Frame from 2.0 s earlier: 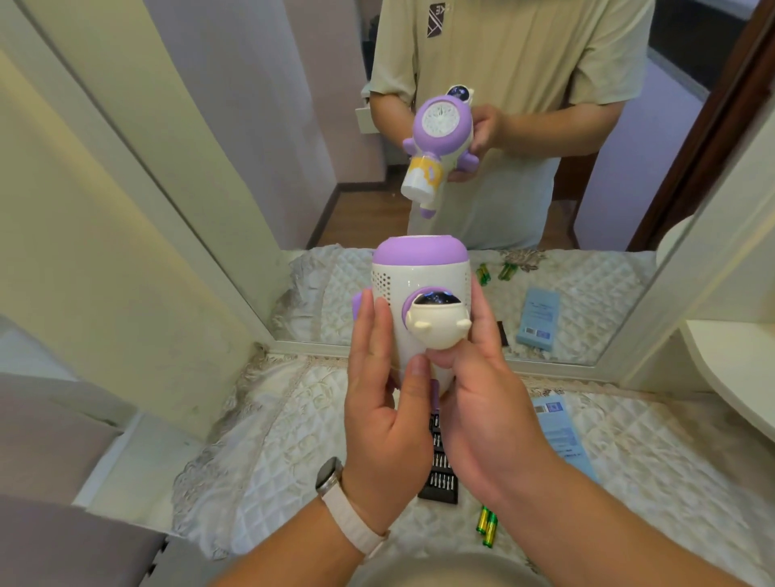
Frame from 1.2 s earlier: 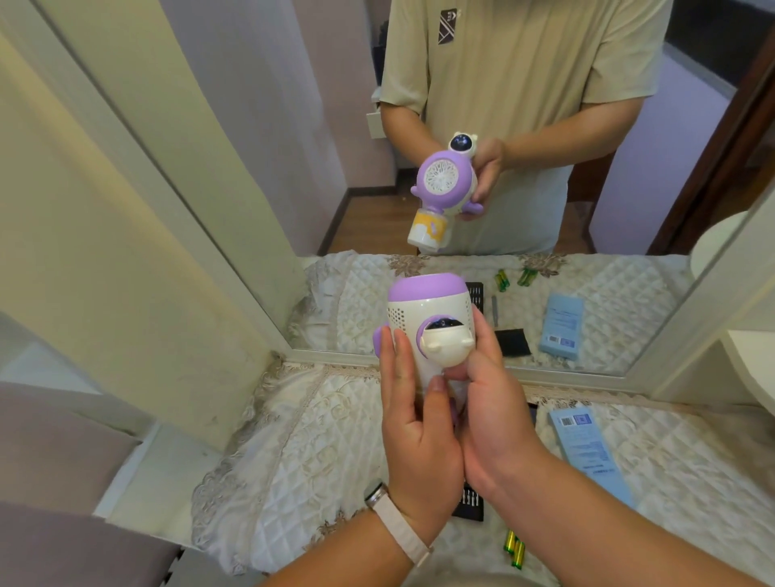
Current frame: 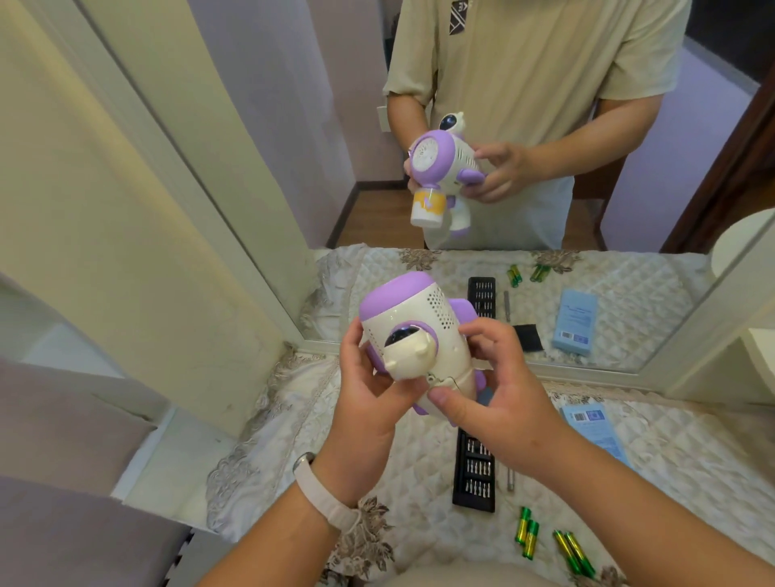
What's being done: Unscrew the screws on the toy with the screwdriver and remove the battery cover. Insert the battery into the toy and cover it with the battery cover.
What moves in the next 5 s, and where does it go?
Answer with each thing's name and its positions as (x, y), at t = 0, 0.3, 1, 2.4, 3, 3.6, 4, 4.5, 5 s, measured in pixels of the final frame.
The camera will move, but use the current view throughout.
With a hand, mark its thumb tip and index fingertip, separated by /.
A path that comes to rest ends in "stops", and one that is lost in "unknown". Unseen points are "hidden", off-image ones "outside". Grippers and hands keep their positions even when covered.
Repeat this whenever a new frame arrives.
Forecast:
white and purple toy bubble gun: (418, 339) (381, 348) (340, 333) (340, 336) (342, 339) (355, 353) (371, 353) (373, 342) (380, 325)
small white battery cover: (448, 390) (420, 396) (385, 381) (426, 398) stops
left hand: (431, 376)/(384, 311) (397, 381)/(358, 320) (364, 352)/(327, 301) (352, 349)/(337, 323) (357, 353)/(343, 323) (331, 345)/(344, 326) (342, 379)/(357, 380) (351, 380)/(353, 389) (343, 362)/(337, 367)
right hand: (432, 396)/(457, 329) (402, 402)/(417, 334) (361, 394)/(368, 345) (428, 385)/(424, 393) (431, 379)/(432, 374) (347, 364)/(388, 348) (362, 366)/(397, 345) (387, 354)/(392, 337) (439, 341)/(415, 331)

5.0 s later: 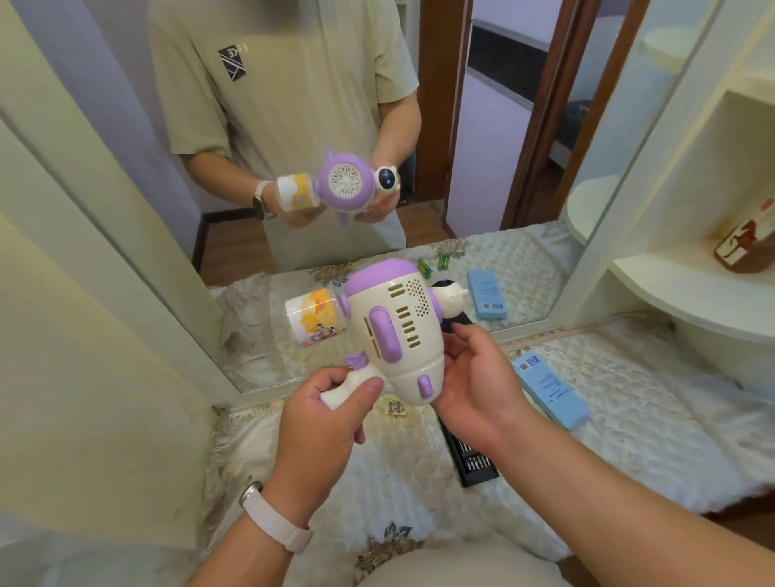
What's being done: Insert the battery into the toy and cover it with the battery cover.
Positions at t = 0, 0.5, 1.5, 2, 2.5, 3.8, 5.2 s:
white and purple toy bubble gun: (395, 329) (422, 324) (386, 343) (410, 372) (412, 433) (380, 434) (380, 434)
bunch of green batteries: hidden hidden (452, 400) (463, 441) (544, 469) (654, 406) (622, 374)
light blue cardboard box: (551, 389) (551, 389) (551, 389) (551, 389) (551, 389) (551, 389) (536, 393)
left hand: (377, 378)/(368, 387) (400, 343)/(378, 344) (368, 364)/(354, 381) (386, 407)/(377, 418) (404, 460)/(401, 470) (564, 428)/(534, 416) (576, 440)/(536, 374)
right hand: (448, 328)/(415, 329) (415, 329)/(390, 323) (443, 372)/(437, 381) (443, 410)/(448, 418) (511, 433)/(533, 445) (621, 384)/(624, 387) (595, 357)/(577, 360)

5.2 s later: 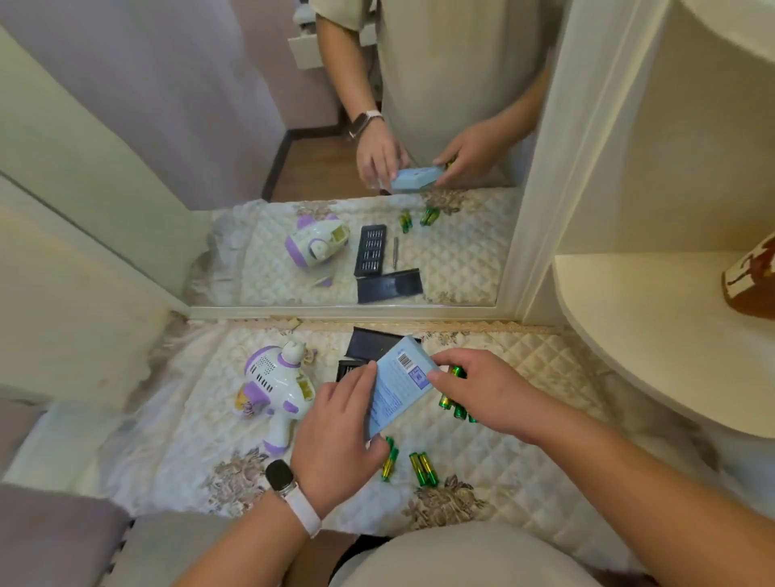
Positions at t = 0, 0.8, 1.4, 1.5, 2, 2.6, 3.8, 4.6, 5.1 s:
bunch of green batteries: (457, 395) (363, 384) (287, 391) (294, 381) (282, 349) hidden hidden hidden hidden
light blue cardboard box: (398, 382) (352, 378) (288, 383) (296, 383) (278, 391) (279, 387) (283, 389) (393, 385) (474, 402)
left hand: (382, 442)/(373, 365) (343, 401)/(331, 317) (287, 401)/(281, 337) (287, 401)/(285, 335) (269, 414)/(271, 344) (268, 407)/(276, 341) (290, 412)/(268, 360) (408, 415)/(389, 302) (490, 430)/(475, 349)
right hand: (429, 367)/(419, 363) (336, 374)/(334, 360) (284, 364)/(273, 354) (295, 341)/(289, 348) (283, 314)/(283, 331) (268, 336)/(278, 347) (286, 342)/(256, 324) (408, 364)/(398, 358) (483, 384)/(480, 379)

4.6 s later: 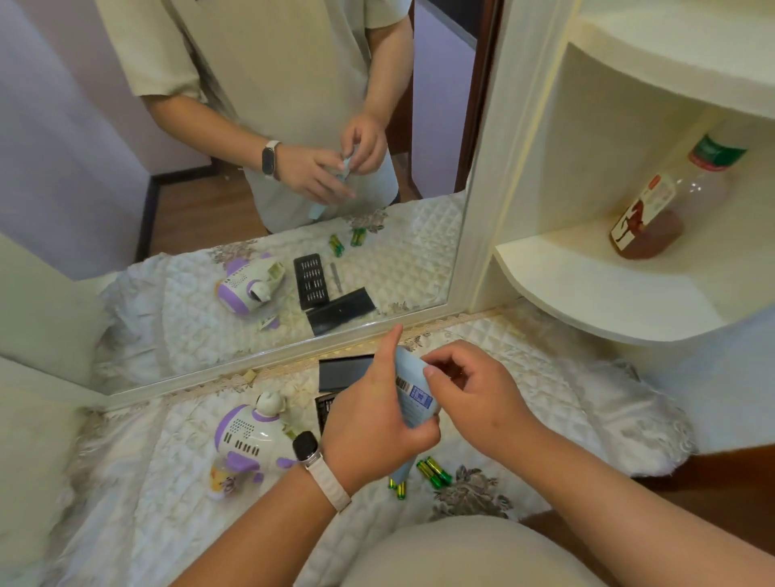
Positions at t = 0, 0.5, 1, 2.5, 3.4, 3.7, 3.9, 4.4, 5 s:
light blue cardboard box: (414, 393) (485, 385) (472, 403) (436, 369) stops
green and gold AA battery: (392, 483) hidden hidden hidden (397, 476) (361, 455) (318, 444) (246, 445) (254, 434)
green and gold AA battery: (429, 474) (429, 474) (429, 474) (429, 474) (432, 475) (397, 447) (337, 434) (250, 444) (275, 429)
left hand: (441, 415)/(397, 315) (507, 404)/(471, 338) (479, 368)/(441, 351) (435, 432)/(417, 403) (398, 483)/(392, 486) (364, 470)/(360, 467) (318, 458)/(314, 451) (247, 463)/(249, 451) (257, 444)/(249, 437)
right hand: (426, 368)/(417, 366) (485, 367)/(484, 363) (479, 366)/(477, 371) (463, 412)/(455, 383) (436, 477)/(437, 473) (397, 456)/(394, 435) (337, 446)/(326, 418) (250, 454)/(235, 447) (269, 429)/(271, 424)

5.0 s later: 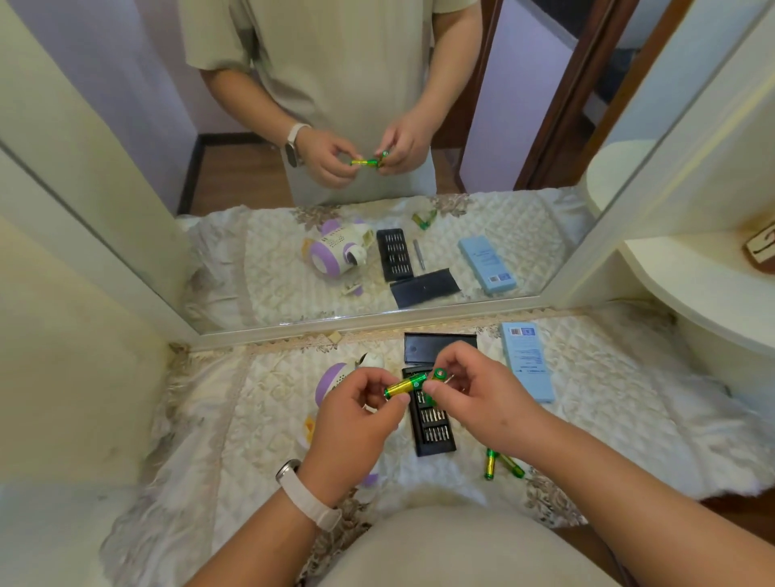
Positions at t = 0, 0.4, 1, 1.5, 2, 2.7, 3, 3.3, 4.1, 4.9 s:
white and purple toy bubble gun: (338, 384) (338, 384) (338, 384) (338, 384) (338, 384) (342, 377) (371, 381) (392, 374) (377, 355) (445, 393)
green and gold AA battery: (403, 386) (394, 372) (389, 367) (409, 383) (435, 393) (469, 389) (455, 372) (441, 353) (391, 351) (455, 391)
green and gold AA battery: (435, 382) (441, 375) (422, 381) (420, 394) (450, 404) (502, 382) (497, 363) (484, 350) (410, 357) (488, 401)
left hand: (403, 397)/(401, 387) (396, 378)/(395, 369) (389, 375)/(397, 348) (405, 396)/(406, 357) (392, 432)/(378, 412) (391, 397)/(355, 387) (411, 399)/(370, 383) (433, 412)/(381, 370) (408, 414)/(357, 343) (463, 438)/(434, 380)
right hand: (423, 383)/(431, 377) (417, 372)/(409, 358) (416, 377)/(416, 369) (407, 387)/(409, 379) (436, 394)/(438, 388) (468, 386)/(465, 379) (455, 368)/(454, 364) (443, 352)/(440, 344) (380, 357)/(389, 337) (511, 462)/(514, 452)

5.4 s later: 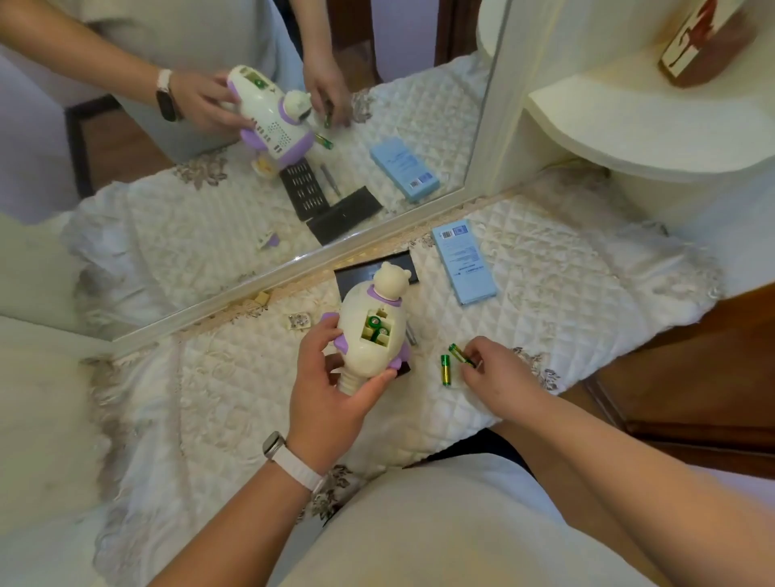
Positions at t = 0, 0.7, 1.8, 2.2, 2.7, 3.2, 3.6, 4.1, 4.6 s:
white and purple toy bubble gun: (372, 328) (5, 430) outside (12, 273) (289, 235) (322, 247) (3, 271) outside outside
green and gold AA battery: (373, 326) (257, 327) (252, 279) (264, 278) (350, 283) (366, 286) (291, 272) (257, 270) (267, 272)
green and gold AA battery: (381, 336) (272, 333) (274, 297) (275, 284) (360, 291) (376, 295) (304, 280) hidden hidden
green and gold AA battery: (461, 356) (340, 296) (271, 285) (279, 296) (358, 302) (373, 306) (306, 292) (276, 290) (284, 289)
green and gold AA battery: (446, 369) (446, 369) (446, 369) (446, 369) (446, 363) (440, 340) (342, 247) (255, 269) (272, 279)
left hand: (392, 372)/(348, 322) (297, 375)/(226, 330) (288, 324)/(208, 279) (297, 325)/(227, 278) (366, 332)/(322, 275) (382, 338)/(336, 277) (329, 325)/(266, 275) (302, 325)/(224, 286) (309, 323)/(240, 284)
right hand: (460, 362)/(464, 360) (343, 304)/(318, 295) (269, 301)/(257, 292) (337, 304)/(328, 291) (437, 368)/(440, 357) (435, 351)/(431, 330) (339, 257)/(335, 228) (255, 283)/(241, 247) (262, 292)/(254, 264)

